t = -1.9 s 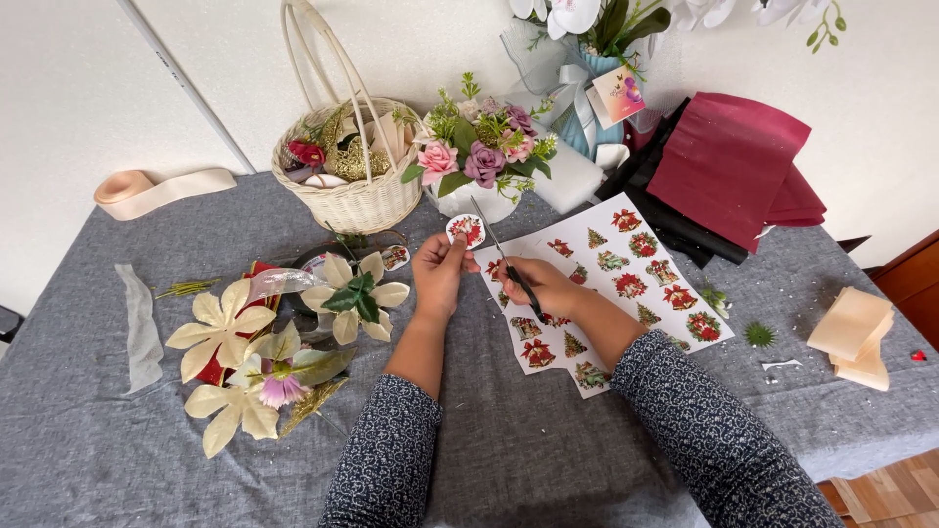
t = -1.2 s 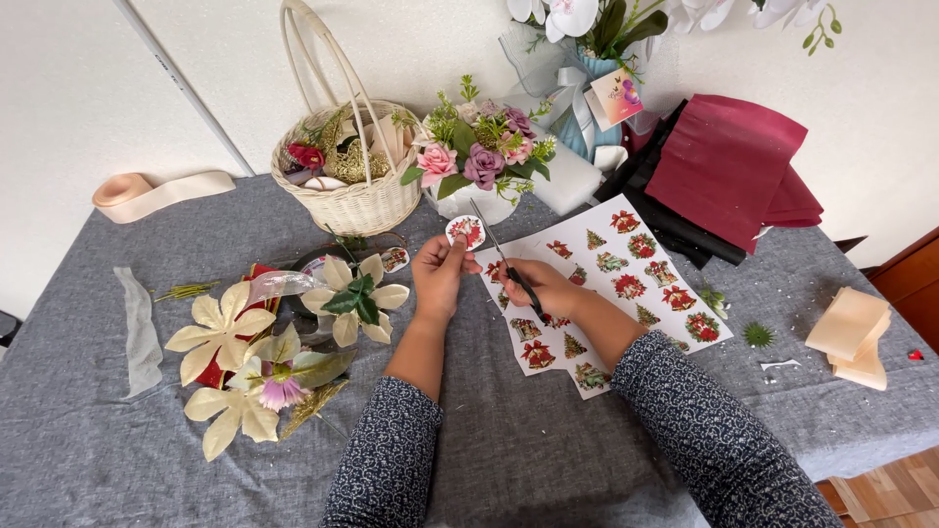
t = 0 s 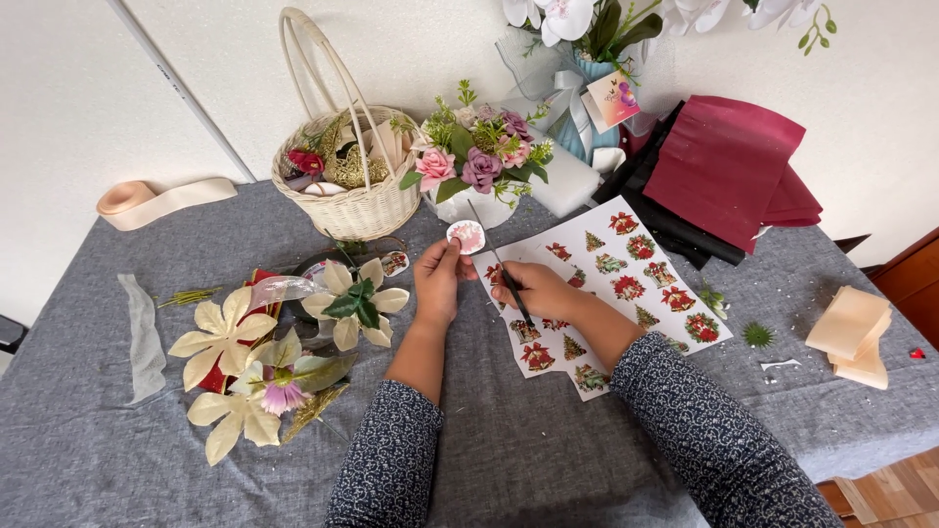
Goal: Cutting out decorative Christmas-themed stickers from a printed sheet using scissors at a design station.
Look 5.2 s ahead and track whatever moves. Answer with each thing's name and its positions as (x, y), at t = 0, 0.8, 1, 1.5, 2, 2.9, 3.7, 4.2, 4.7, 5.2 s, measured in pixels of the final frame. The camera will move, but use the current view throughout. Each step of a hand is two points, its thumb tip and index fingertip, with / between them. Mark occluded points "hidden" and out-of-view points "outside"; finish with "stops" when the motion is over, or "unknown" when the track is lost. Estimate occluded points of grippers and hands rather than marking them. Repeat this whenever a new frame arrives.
black-handled scissors: (503, 271) (499, 271) (498, 269) (519, 255) (510, 240) (518, 243) (518, 240) (539, 266) (553, 273) (561, 275)
round red wreath sticker cutout: (465, 236) (463, 249) (478, 252) (495, 261) (439, 229) (468, 289) stops
round sticker cutout with black backing patch: (393, 264) (393, 264) (393, 264) (393, 264) (393, 264) (398, 257) (415, 244) (418, 239) (421, 234) (436, 244)
left hand: (454, 240)/(464, 242) (452, 249)/(454, 254) (470, 253)/(467, 265) (491, 269)/(476, 241) (434, 238)/(440, 234) (413, 267)/(388, 263) (422, 245)/(417, 241) (404, 235)/(406, 233) (417, 242)/(412, 232) (443, 245)/(433, 228)
right hand: (484, 284)/(502, 293) (483, 292)/(496, 292) (485, 293)/(495, 289) (497, 273)/(505, 252) (507, 278)/(515, 245) (528, 273)/(525, 242) (532, 273)/(535, 233) (553, 289)/(545, 262) (583, 271)/(566, 271) (478, 311)/(449, 306)

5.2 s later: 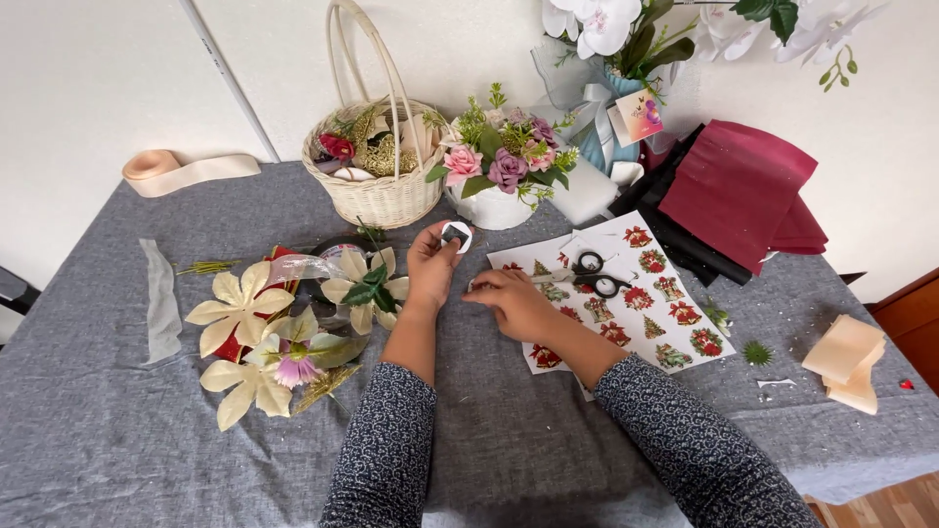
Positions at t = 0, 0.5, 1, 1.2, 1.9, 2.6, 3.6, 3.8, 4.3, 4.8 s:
round red wreath sticker cutout: (478, 286) (496, 265) (503, 253) (505, 252) (501, 258) (443, 286) (439, 286) (446, 278) stops
round sticker cutout with black backing patch: (456, 236) (452, 243) (449, 230) (470, 229) (373, 257) (409, 266) (402, 256) (410, 268) (413, 292) (413, 296)
left hand: (463, 238)/(454, 220) (453, 246)/(448, 226) (450, 235)/(449, 225) (466, 234)/(460, 234) (372, 264)/(367, 267) (404, 270)/(406, 260) (390, 271)/(402, 256) (396, 278)/(410, 281) (412, 297)/(424, 290) (434, 282)/(429, 277)
right hand: (492, 304)/(464, 297) (507, 267)/(500, 248) (521, 257)/(518, 245) (522, 259)/(521, 244) (518, 264)/(515, 253) (460, 286)/(453, 280) (447, 294)/(445, 291) (459, 293)/(453, 289) (462, 289)/(450, 278) (569, 286)/(563, 279)

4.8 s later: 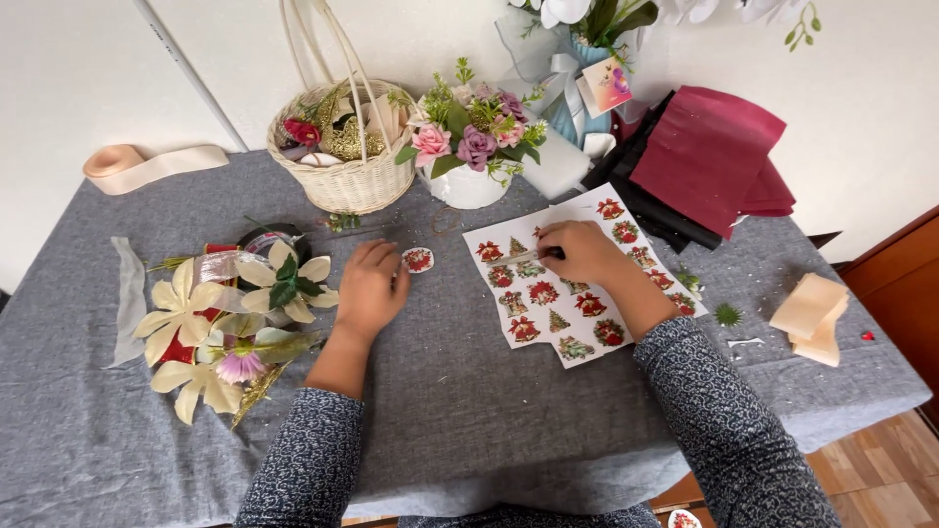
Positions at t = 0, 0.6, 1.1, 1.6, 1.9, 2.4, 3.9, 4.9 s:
black-handled scissors: (543, 252) (599, 239) (622, 214) (610, 221) (605, 228) (629, 231) stops
rectangular paper piece with green sticker: hidden (566, 257) (576, 255) (548, 249) (548, 263) (539, 253) (533, 248) (528, 241)
left hand: (405, 265)/(400, 261) (522, 250)/(520, 233) (577, 262)/(577, 237) (538, 267)/(526, 231) (539, 275)/(543, 247) (528, 257)/(529, 247) (527, 248)/(529, 246) (524, 243)/(526, 243)
right hand: (540, 261)/(535, 255) (606, 245)/(598, 244) (627, 231)/(627, 215) (620, 233)/(615, 222) (600, 210)/(587, 221) (543, 258)/(539, 241) (565, 232)/(548, 221) (572, 239)/(564, 221)

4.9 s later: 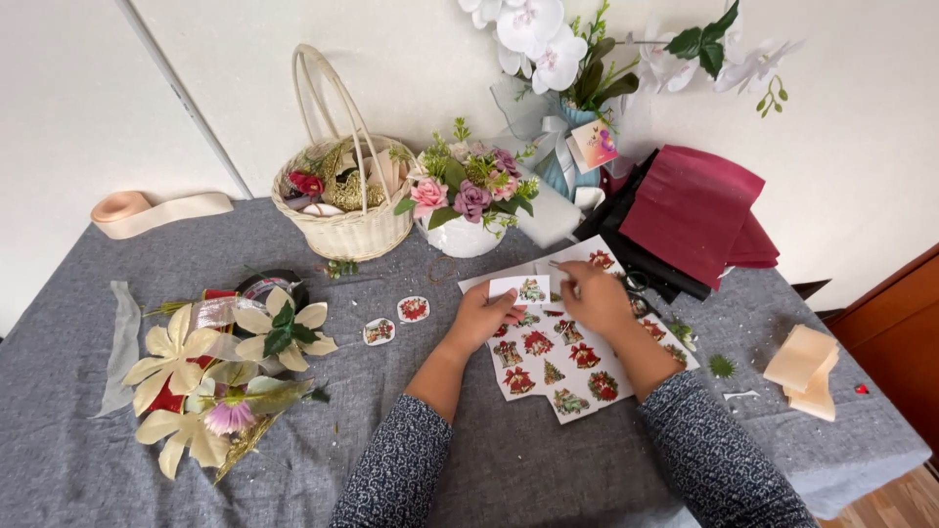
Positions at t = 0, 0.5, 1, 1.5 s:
black-handled scissors: (622, 283) (622, 283) (622, 283) (592, 280)
left hand: (515, 291)/(518, 291) (518, 292)/(516, 285) (509, 280)/(513, 287) (502, 288)/(500, 270)
right hand: (563, 287)/(555, 269) (550, 308)/(534, 266) (540, 310)/(524, 268) (615, 293)/(599, 272)

